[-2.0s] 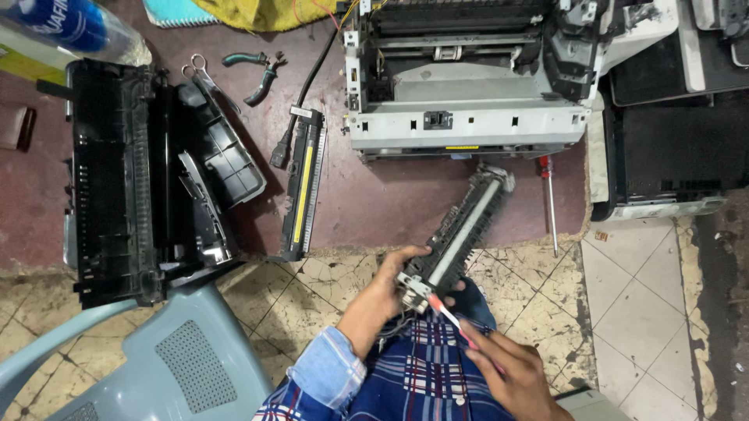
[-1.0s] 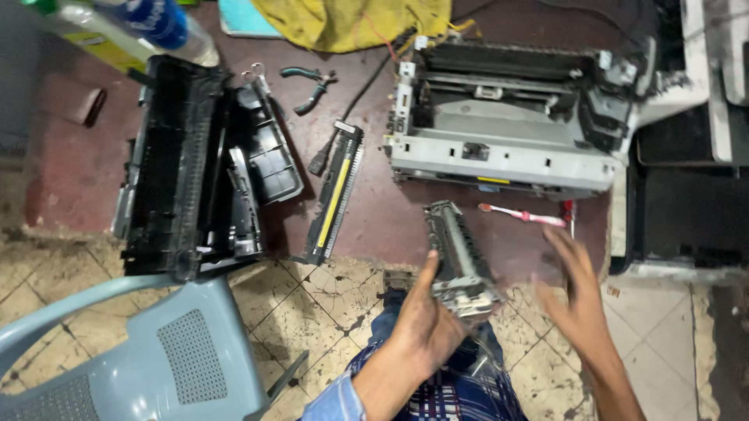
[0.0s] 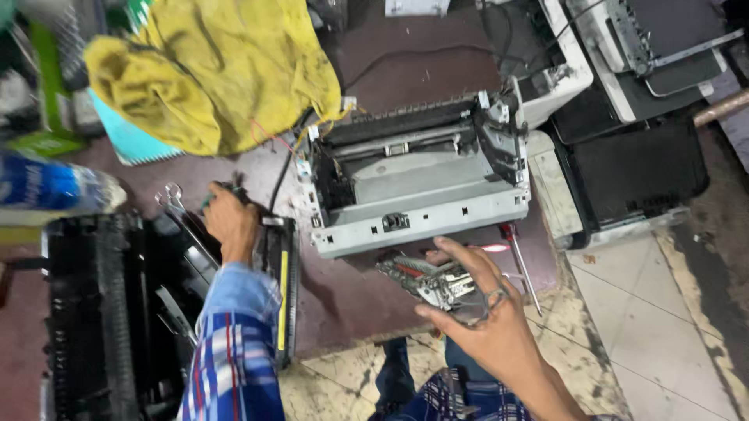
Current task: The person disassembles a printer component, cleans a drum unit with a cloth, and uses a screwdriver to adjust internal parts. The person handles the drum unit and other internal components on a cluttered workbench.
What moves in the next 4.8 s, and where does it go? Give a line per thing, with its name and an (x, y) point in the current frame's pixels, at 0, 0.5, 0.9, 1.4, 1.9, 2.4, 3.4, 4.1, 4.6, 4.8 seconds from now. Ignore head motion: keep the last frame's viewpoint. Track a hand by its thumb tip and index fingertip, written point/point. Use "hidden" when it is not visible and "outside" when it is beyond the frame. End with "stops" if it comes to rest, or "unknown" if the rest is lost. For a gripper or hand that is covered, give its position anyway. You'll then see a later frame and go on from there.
fuser roller assembly: (433, 281) (415, 305) (434, 308) (423, 295) (412, 297) (407, 291) (411, 295) (421, 294) (427, 283) (421, 281)
green-handled pliers: (232, 191) (385, 366) (477, 372) (474, 338) (538, 375) (567, 344) (471, 349) (466, 329) stops
left hand: (250, 209)/(220, 193) (365, 368)/(343, 320) (450, 362)/(414, 281) (437, 325)/(375, 247) (443, 322)/(412, 260) (432, 326)/(416, 256) (435, 326)/(433, 270) (443, 328)/(446, 256) (440, 310)/(457, 260) (433, 309)/(451, 258)
right hand: (419, 318)/(438, 244) (437, 343)/(403, 274) (511, 323)/(445, 265) (513, 297)/(465, 277) (530, 317)/(497, 304) (647, 321)/(550, 295) (470, 341)/(461, 292) (463, 326)/(474, 276) (471, 321)/(469, 264) (473, 321)/(470, 268)

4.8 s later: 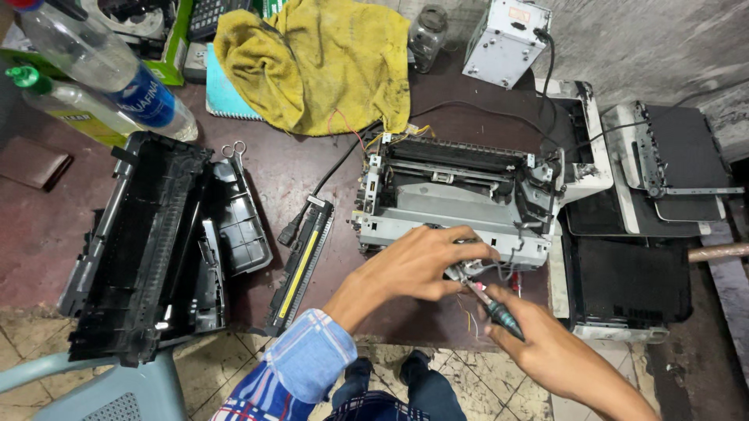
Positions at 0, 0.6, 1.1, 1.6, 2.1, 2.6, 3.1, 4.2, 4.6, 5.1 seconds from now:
fuser roller assembly: (465, 269) (451, 270) (408, 324) (391, 326) (435, 323) (434, 317) (437, 323) (427, 317) (426, 315) (475, 329)
green-handled pliers: (496, 310) (528, 359) (482, 319) (514, 340) (514, 340) (514, 340) (514, 340) hidden hidden hidden
left hand: (466, 296)/(496, 257) (457, 302)/(480, 259) (377, 378)/(422, 342) (334, 382)/(374, 366) (320, 341)/(373, 343) (313, 310)/(358, 291) (364, 322)/(369, 299) (351, 296)/(350, 282) (364, 268)/(367, 252) (459, 338)/(479, 310)
right hand: (487, 328)/(492, 289) (509, 363)/(508, 330) (456, 326)/(470, 303) (410, 341)/(369, 319) (430, 337)/(415, 298) (431, 341)/(430, 298) (418, 344)/(423, 301) (418, 334)/(419, 293) (446, 319)/(435, 288) (479, 343)/(488, 324)

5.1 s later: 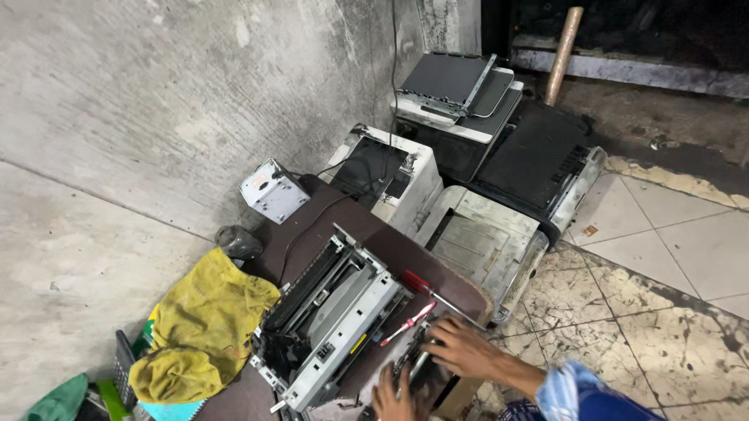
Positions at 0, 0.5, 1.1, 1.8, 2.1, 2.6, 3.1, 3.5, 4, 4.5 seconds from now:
fuser roller assembly: (415, 365) (399, 383) (399, 382) outside outside outside outside outside outside outside
green-handled pliers: hidden hidden (440, 329) (400, 378) outside outside outside outside outside (409, 419)
left hand: (421, 380)/(401, 352) (433, 358)/(427, 317) (441, 379)/(392, 334) outside/(332, 401) outside/(325, 411) outside/(328, 420) outside outside/(350, 412) outside/(361, 404) outside/(357, 411)
right hand: (427, 371)/(415, 354) (472, 371)/(454, 342) (453, 371)/(438, 342) (407, 375)/(394, 365) outside/(403, 408) outside/(370, 412) outside/(387, 413) outside/(406, 398) outside/(391, 395) outside/(435, 401)

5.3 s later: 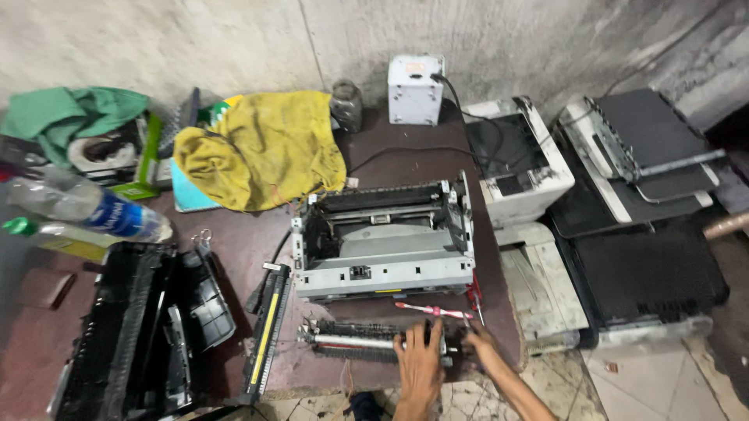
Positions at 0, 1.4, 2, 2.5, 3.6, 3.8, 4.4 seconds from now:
green-handled pliers: (470, 331) (464, 312) stops
small metal lever bracket: hidden (445, 332) (473, 309) (459, 307) stops
left hand: (437, 369)/(438, 319) (338, 362)/(355, 336) (333, 353)/(348, 331) (302, 366)/(286, 337) (298, 354)/(297, 333) (300, 355)/(301, 335) (301, 345)/(300, 332)
right hand: (459, 324)/(456, 310) (441, 344)/(443, 326) (471, 312)/(471, 297) (463, 316)/(470, 296) (435, 347)/(435, 328) stops

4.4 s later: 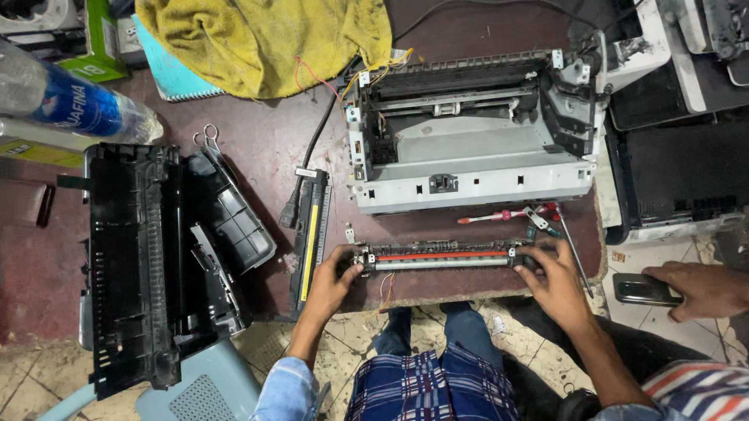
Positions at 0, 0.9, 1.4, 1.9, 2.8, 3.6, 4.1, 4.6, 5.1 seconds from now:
small metal lever bracket: (537, 219) (537, 219) (537, 219) (544, 223) (534, 268) (530, 260) (536, 265) (536, 261) (539, 216)
left hand: (359, 268)/(355, 253) (474, 276)/(487, 237) (486, 282)/(490, 251) (486, 282)/(490, 247) (491, 271)/(481, 246) (487, 271)/(481, 245) (488, 272)/(481, 246) (487, 273)/(481, 245) (453, 273)/(464, 255)
right hand: (518, 268)/(522, 249) (528, 268)/(531, 253) (557, 239)/(561, 228) (553, 229)/(566, 220) (536, 277)/(533, 261) (529, 267)/(526, 254) (538, 267)/(540, 259) (547, 256)/(550, 247) (559, 234)/(557, 225)

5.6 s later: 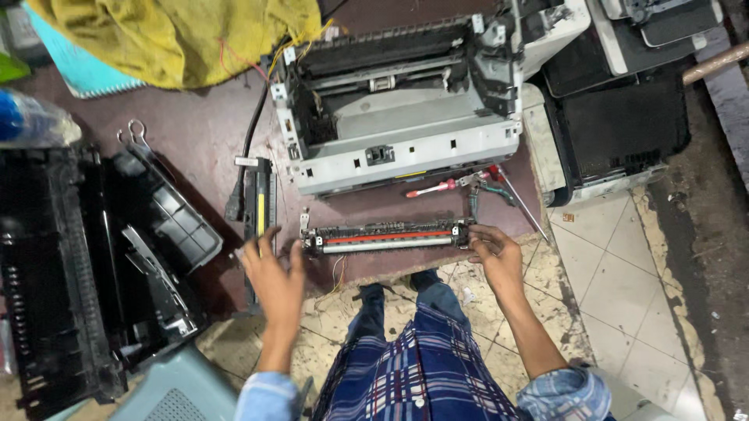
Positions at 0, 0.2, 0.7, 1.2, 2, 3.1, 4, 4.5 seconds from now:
fuser roller assembly: (389, 237) (384, 235) (382, 242) (383, 237) (278, 258) (370, 246) (340, 256) hidden
left hand: (301, 248)/(289, 235) (303, 252)/(295, 238) (299, 256)/(288, 244) (373, 263)/(410, 228) (342, 279)/(319, 219) (384, 297)/(377, 237) (357, 290)/(379, 253) (546, 224)/(561, 200)
right hand: (478, 232)/(474, 218) (468, 239)/(465, 227) (466, 244)/(465, 235) (467, 244)/(465, 235) (459, 269)/(441, 251) (417, 256)/(421, 242) (392, 301)/(392, 258) unknown

